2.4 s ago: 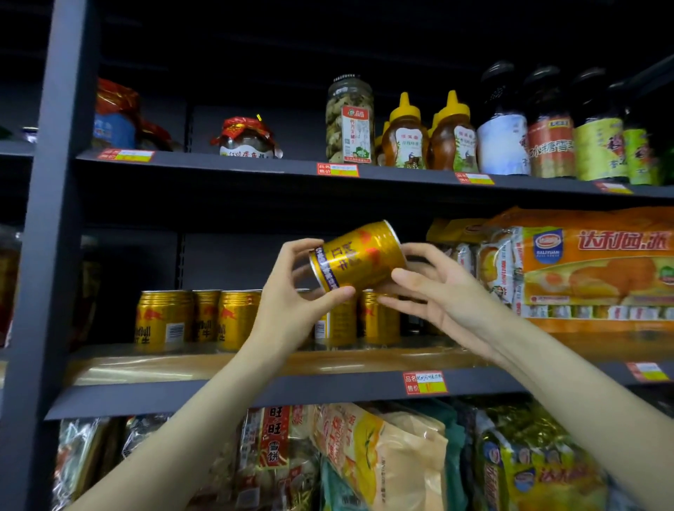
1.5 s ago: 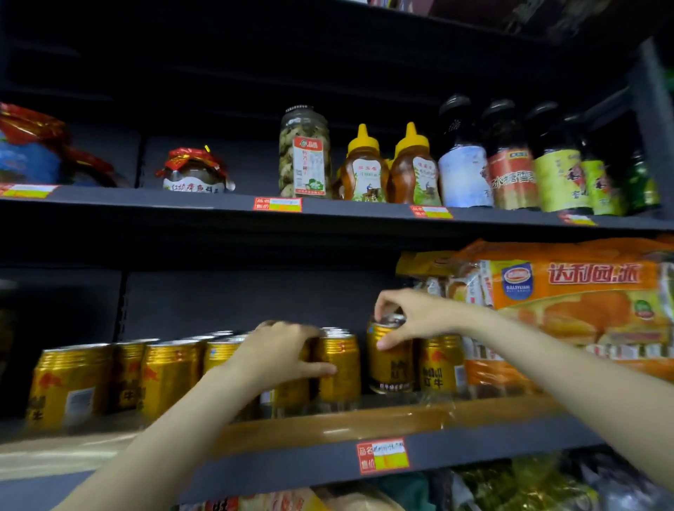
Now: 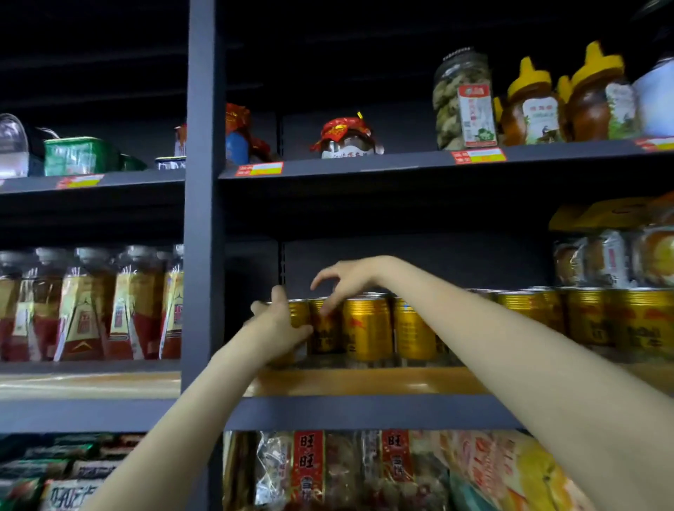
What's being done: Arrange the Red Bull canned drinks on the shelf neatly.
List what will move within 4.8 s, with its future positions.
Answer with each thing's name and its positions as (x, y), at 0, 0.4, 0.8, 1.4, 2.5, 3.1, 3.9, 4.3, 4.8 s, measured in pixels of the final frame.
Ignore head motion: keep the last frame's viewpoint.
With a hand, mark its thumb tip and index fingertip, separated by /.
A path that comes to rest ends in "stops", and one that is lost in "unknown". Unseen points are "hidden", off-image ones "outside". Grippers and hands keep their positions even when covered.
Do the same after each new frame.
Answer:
gold Red Bull can: (291, 330) (288, 291) (450, 235) (546, 255) (595, 321) (581, 327) stops
gold Red Bull can: (326, 323) (328, 260) (525, 226) (571, 318) hidden hidden hidden hidden hidden
gold Red Bull can: (523, 310) (523, 310) (523, 310) (523, 310) (523, 310) (523, 310) (588, 262) (516, 250) (528, 266)
left hand: (311, 324)/(284, 292) (305, 292)/(287, 248) (465, 246)/(446, 186) (547, 250)/(522, 208) (615, 319)/(572, 276) (504, 287)/(483, 278) (506, 278)/(492, 268) (532, 302)/(479, 254) (526, 279)/(492, 253)
right hand: (315, 309)/(309, 284) (323, 261)/(333, 231) (535, 223)/(539, 188) (558, 310)/(548, 286) (658, 327)/(613, 288) (574, 288)/(553, 254) (599, 240)/(583, 220) (561, 247)/(530, 224) (563, 242)/(532, 236)

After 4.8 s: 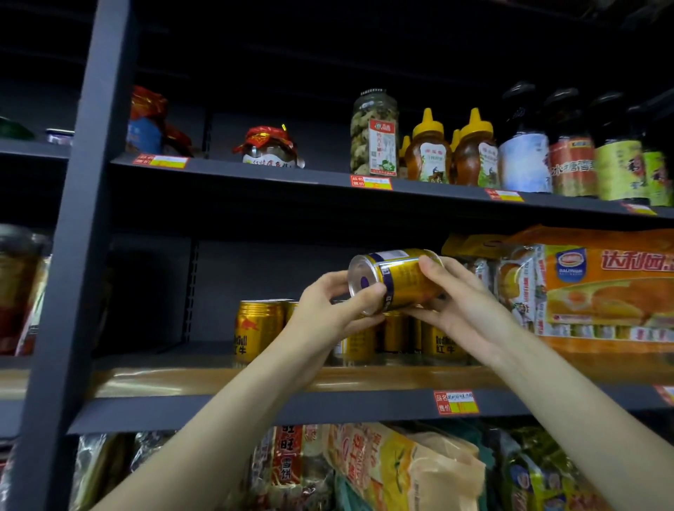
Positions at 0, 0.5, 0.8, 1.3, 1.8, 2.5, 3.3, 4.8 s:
gold Red Bull can: (395, 280) (395, 280) (396, 275) (375, 280) (377, 275) (372, 279) (174, 273) (204, 328)
gold Red Bull can: (395, 332) (395, 332) (395, 332) (395, 332) (395, 332) (395, 332) hidden (399, 281)
left hand: (387, 291)/(372, 267) (388, 318)/(379, 261) (380, 312)/(364, 265) (371, 307)/(352, 245) (372, 308)/(357, 247) (370, 326)/(352, 270) (170, 309)/(179, 271) (342, 307)/(338, 286)
right hand: (421, 263)/(407, 257) (416, 268)/(417, 252) (412, 272)/(422, 246) (404, 267)/(392, 267) (413, 274)/(396, 267) (384, 292)/(398, 238) (206, 246)/(219, 241) (386, 261)/(395, 248)

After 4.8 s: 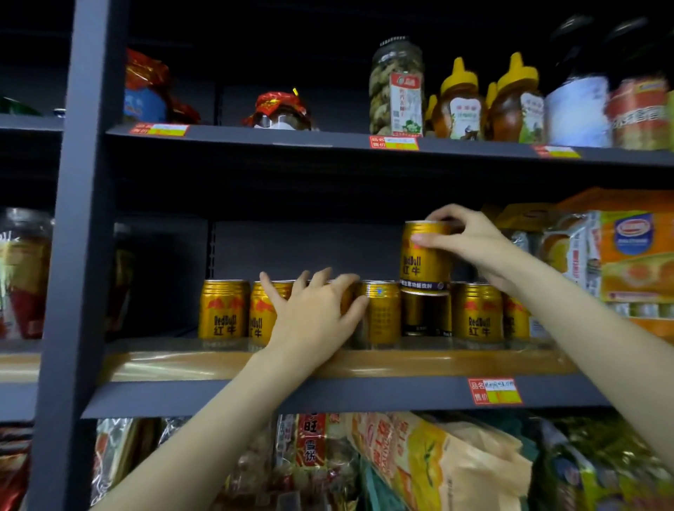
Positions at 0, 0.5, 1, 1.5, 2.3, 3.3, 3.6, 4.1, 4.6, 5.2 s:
gold Red Bull can: (425, 257) (368, 223) (362, 250) (369, 255) (374, 244) (306, 260) (197, 279) (218, 312) (211, 311) (211, 311)
left hand: (362, 287)/(358, 265) (383, 268)/(349, 241) (341, 258)/(344, 260) (351, 256)/(341, 241) (386, 283)/(362, 193) (345, 286)/(307, 194) (238, 281)/(216, 233) (245, 320)/(218, 276) (332, 264)/(330, 237) (381, 304)/(373, 268)
right hand: (410, 236)/(420, 221) (394, 198)/(378, 196) (382, 242)/(388, 220) (392, 249)/(397, 238) (412, 238)/(389, 233) (317, 236)/(316, 184) (276, 302)/(269, 266) (276, 311)/(269, 278) (384, 273)/(378, 262) (398, 300)/(392, 275)

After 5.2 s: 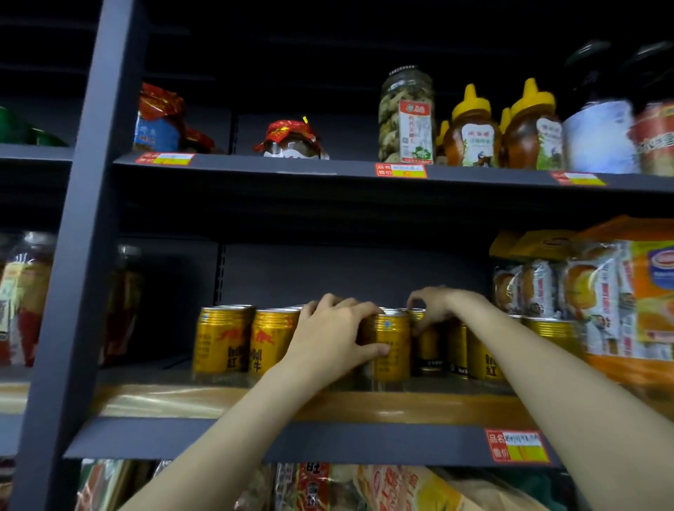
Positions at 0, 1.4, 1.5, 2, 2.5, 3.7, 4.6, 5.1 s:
gold Red Bull can: (428, 340) (386, 282) (388, 280) (383, 279) (380, 297) (338, 295) (220, 330) (217, 345)
left hand: (390, 337)/(382, 297) (387, 310)/(353, 258) (394, 319)/(363, 249) (375, 325)/(351, 263) (365, 335)/(347, 298) (279, 329)/(274, 275) (223, 362)/(211, 279) (281, 299)/(277, 259)
right hand: (410, 330)/(404, 302) (426, 254)/(386, 272) (425, 251)/(385, 264) (409, 307)/(409, 251) (375, 340)/(372, 247) (352, 294)/(357, 255) (215, 328)/(228, 293) (347, 296)/(349, 276)

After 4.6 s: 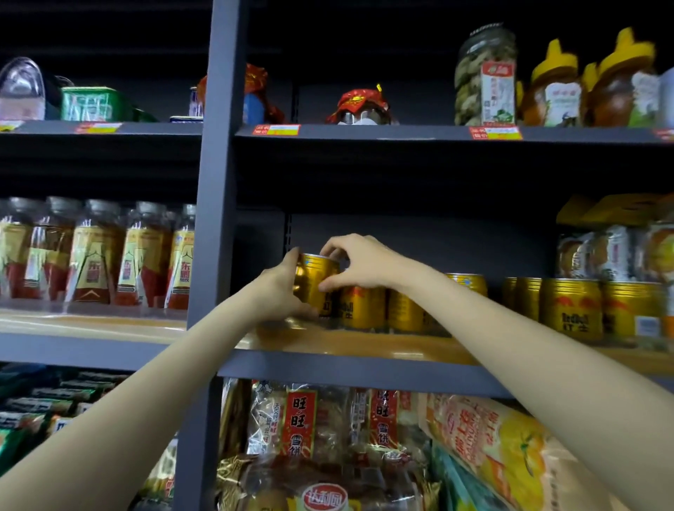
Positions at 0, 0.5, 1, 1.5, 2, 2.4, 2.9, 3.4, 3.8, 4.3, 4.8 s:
gold Red Bull can: hidden hidden (493, 301) (487, 299) (511, 301) (524, 305) (562, 225) (483, 246) (479, 251) (493, 243) (486, 246)
left hand: (319, 313)/(300, 242) (373, 258)/(364, 223) (472, 284)/(451, 263) (473, 284)/(451, 265) (474, 283)/(451, 263) (470, 284)/(449, 264) (501, 245)/(483, 227) (452, 281)/(419, 211) (465, 294)/(448, 214) (456, 287)/(430, 228) (472, 280)/(448, 202)
right hand: (312, 284)/(316, 255) (428, 258)/(427, 240) (472, 283)/(466, 259) (480, 299)/(462, 275) (496, 274)/(495, 275) (496, 297)/(483, 270) (517, 205)/(512, 199) (482, 235)/(467, 245) (488, 233)/(465, 239) (503, 244)/(490, 231) (508, 247)/(482, 253)

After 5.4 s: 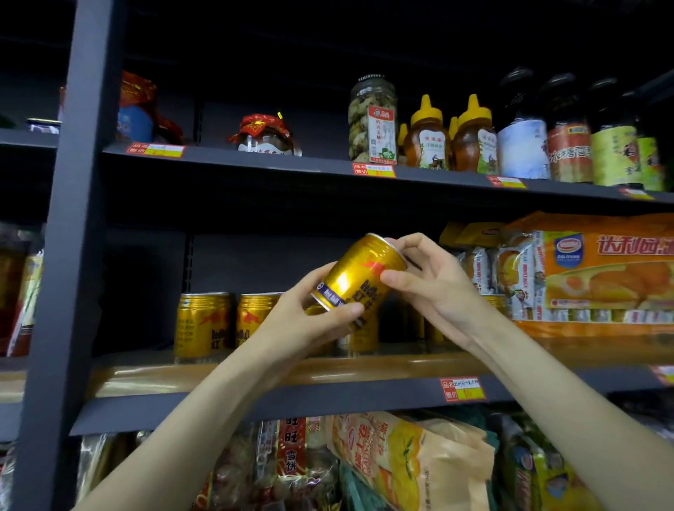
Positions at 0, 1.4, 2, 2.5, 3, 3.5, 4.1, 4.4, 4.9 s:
gold Red Bull can: (360, 279) (180, 304) (188, 326) (151, 321) (167, 322) (182, 327) (186, 327) stops
gold Red Bull can: (359, 334) (359, 334) (359, 334) (359, 334) (359, 334) (359, 334) (359, 334) (357, 321) (384, 290)
left hand: (366, 314)/(352, 262) (200, 306)/(186, 252) (212, 329)/(189, 289) (173, 312)/(151, 278) (188, 320)/(171, 282) (202, 331)/(186, 282) (234, 317)/(236, 269) (310, 312)/(313, 276) (333, 299)/(330, 270)
right hand: (384, 279)/(387, 252) (254, 306)/(249, 288) (244, 308)/(246, 291) (228, 296)/(225, 290) (228, 293)/(202, 293) (251, 284)/(222, 273) (313, 296)/(296, 282) (344, 321)/(353, 292) (391, 274)/(397, 261)

